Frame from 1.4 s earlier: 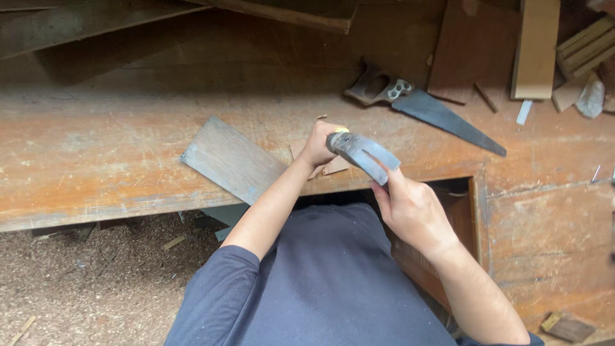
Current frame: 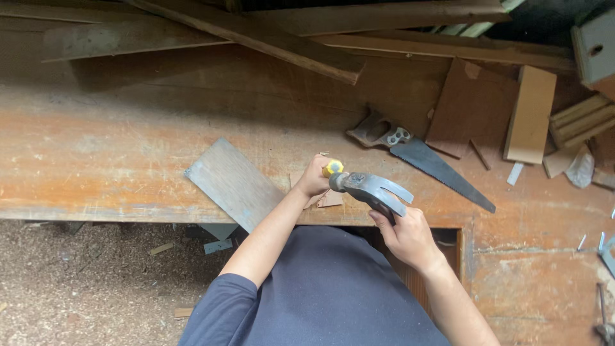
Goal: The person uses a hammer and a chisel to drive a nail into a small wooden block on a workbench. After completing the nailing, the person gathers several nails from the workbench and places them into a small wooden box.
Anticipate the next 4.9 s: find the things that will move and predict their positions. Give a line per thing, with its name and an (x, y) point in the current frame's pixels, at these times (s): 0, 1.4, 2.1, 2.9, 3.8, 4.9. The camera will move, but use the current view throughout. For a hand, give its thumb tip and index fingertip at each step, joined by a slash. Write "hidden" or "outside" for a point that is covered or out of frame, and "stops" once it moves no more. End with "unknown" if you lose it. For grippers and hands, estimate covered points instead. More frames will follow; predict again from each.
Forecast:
claw hammer: (370, 191) (514, 238) (370, 185) (376, 172) (384, 184) (354, 190)
yellow-handled chisel: (332, 169) (333, 169) (323, 167) (322, 162) (326, 166) (291, 150)
left hand: (348, 180)/(337, 179) (349, 173)/(335, 177) (346, 179)/(346, 173) (344, 172)/(341, 168) (346, 177)/(342, 173) (311, 152)/(300, 160)
right hand: (371, 211)/(374, 200) (468, 244)/(465, 219) (369, 204)/(376, 188) (376, 194)/(383, 186) (382, 202)/(388, 190) (355, 206)/(361, 202)

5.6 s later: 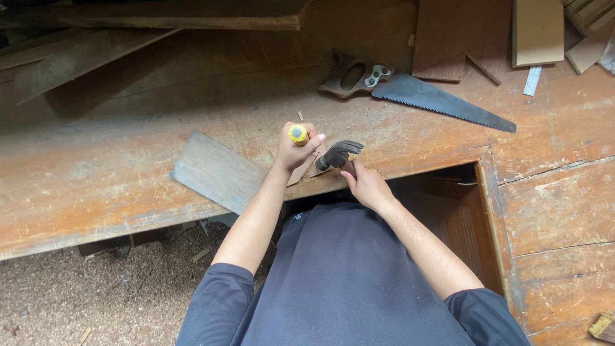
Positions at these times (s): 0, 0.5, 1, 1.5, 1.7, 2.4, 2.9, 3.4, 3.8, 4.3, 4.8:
claw hammer: (340, 157) (341, 154) (410, 106) (335, 146) (338, 147) (328, 166) (355, 162) (338, 162) (354, 153) (337, 142) (338, 159)
yellow-handled chisel: (298, 136) (307, 144) (309, 147) (303, 148) (305, 148) (305, 149) (308, 155) (305, 153) (301, 147) (296, 148) (291, 148)
left hand: (323, 138)/(312, 148) (330, 143)/(319, 150) (329, 146)/(314, 153) (327, 154)/(327, 145) (325, 155)/(328, 142) (324, 158)/(321, 153) (322, 160)/(323, 152) (323, 163)/(317, 156) (325, 155)/(321, 148) (321, 153)/(319, 145) (316, 148)/(305, 153)
right hand: (344, 174)/(352, 167) (344, 171)/(351, 164) (393, 142)/(398, 127) (336, 169)/(345, 152) (335, 171)/(342, 153) (333, 182)/(335, 165) (348, 182)/(351, 171) (339, 184)/(345, 170) (354, 179)/(357, 165) (337, 166)/(344, 156) (342, 175)/(349, 175)

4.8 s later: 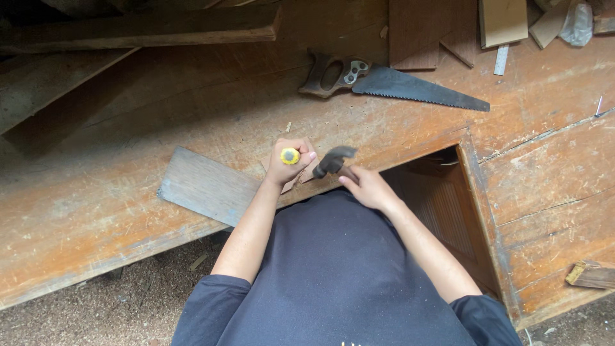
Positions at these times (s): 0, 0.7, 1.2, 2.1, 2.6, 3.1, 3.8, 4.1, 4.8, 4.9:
claw hammer: (335, 162) (336, 165) (336, 165) (400, 131) (345, 170) (421, 177) (354, 166) (443, 203) (358, 163) (376, 160)
yellow-handled chisel: (289, 157) (276, 134) (304, 141) (316, 158) stops
left hand: (314, 155)/(303, 161) (298, 128)/(289, 142) (326, 140)/(316, 149) (335, 157)/(321, 161) (333, 163)/(327, 159) (333, 162)/(332, 152) (333, 164)/(332, 157) (337, 162)/(331, 159) (335, 162)/(334, 155) (334, 161)/(333, 154)
right hand: (342, 178)/(348, 176) (341, 178)/(347, 176) (340, 177)/(346, 176) (393, 162)/(403, 145) (349, 192)/(351, 171) (399, 199)/(408, 179) (349, 185)/(354, 167) (411, 208)/(414, 188) (357, 187)/(362, 171) (373, 187)/(376, 176)

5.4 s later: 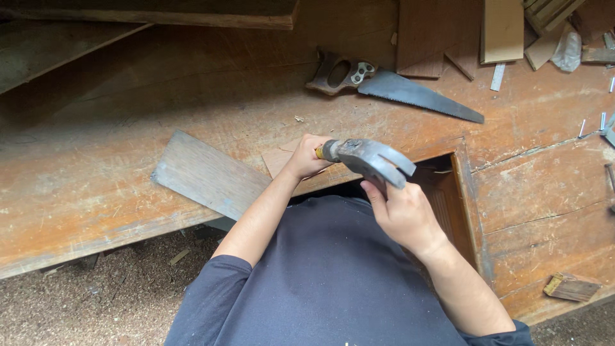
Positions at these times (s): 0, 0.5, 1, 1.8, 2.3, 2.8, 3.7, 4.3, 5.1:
claw hammer: (369, 161) (407, 175) (376, 155) (380, 174) (366, 158) (336, 168) stops
yellow-handled chisel: (320, 152) (324, 151) (322, 155) (320, 153) (297, 144) (227, 145) (279, 144) (269, 147) (256, 149)
small thin plywood piece: (276, 161) (276, 161) (276, 161) (276, 161) (276, 161) (276, 161) (302, 173) (300, 174) (299, 181)
left hand: (339, 161)/(340, 151) (338, 160)/(336, 152) (336, 162)/(338, 151) (339, 160)/(337, 154) (320, 147)/(311, 152) (236, 131)/(233, 145) (300, 139)/(294, 149) (288, 139)/(283, 151) (272, 138)/(268, 151)
right hand: (367, 185)/(372, 169) (397, 196)/(396, 188) (369, 177)/(376, 159) (374, 188)/(376, 175) (367, 177)/(370, 164) (342, 182)/(348, 173) stops

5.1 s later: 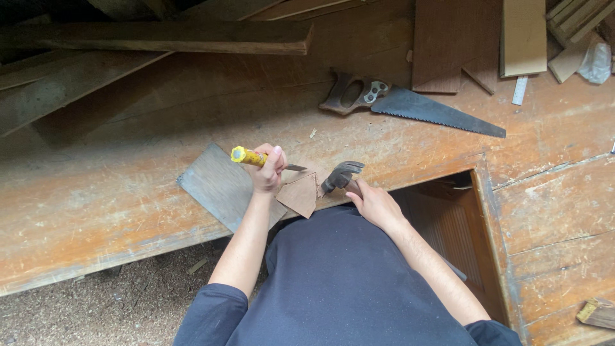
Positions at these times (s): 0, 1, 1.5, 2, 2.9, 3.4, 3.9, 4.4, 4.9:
claw hammer: (342, 178) (340, 176) (388, 164) (330, 176) (327, 173) (335, 162) (328, 180) (346, 170) (333, 176)
yellow-handled chisel: (261, 161) (286, 165) (300, 167) (301, 175) (301, 169) (301, 166) hidden hidden hidden
small thin plywood piece: (299, 194) (285, 189) stops
left hand: (277, 150)/(273, 163) (309, 158)/(303, 167) (320, 164)/(311, 169) (319, 174)/(318, 169) (324, 162)/(316, 162) (324, 162)/(319, 159) (328, 162)/(316, 169) (324, 163)/(319, 160) (324, 167)/(315, 168)
right hand: (349, 193)/(357, 184) (348, 191)/(357, 184) (380, 189)/(386, 170) (337, 197)/(339, 183) (336, 192)/(340, 181) (344, 184)/(342, 172) (344, 192)/(341, 181) stops

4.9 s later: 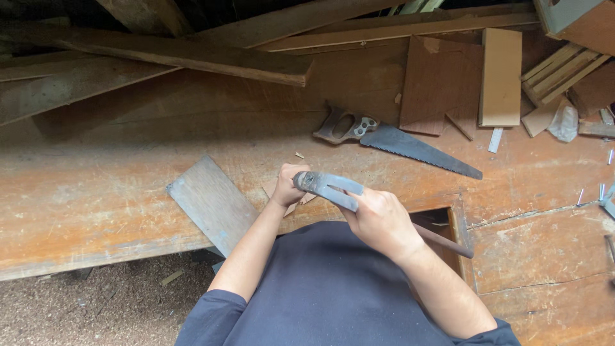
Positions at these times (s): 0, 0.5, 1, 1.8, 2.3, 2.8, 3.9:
claw hammer: (332, 189) (357, 195) (329, 194) (343, 191) (333, 192) (361, 194) (326, 190)
right hand: (339, 204)/(338, 191) (359, 205)/(362, 190) (336, 209)/(335, 199) (348, 207)/(347, 198) (328, 205)/(329, 198) (341, 206)/(345, 199) (329, 206)/(334, 197)

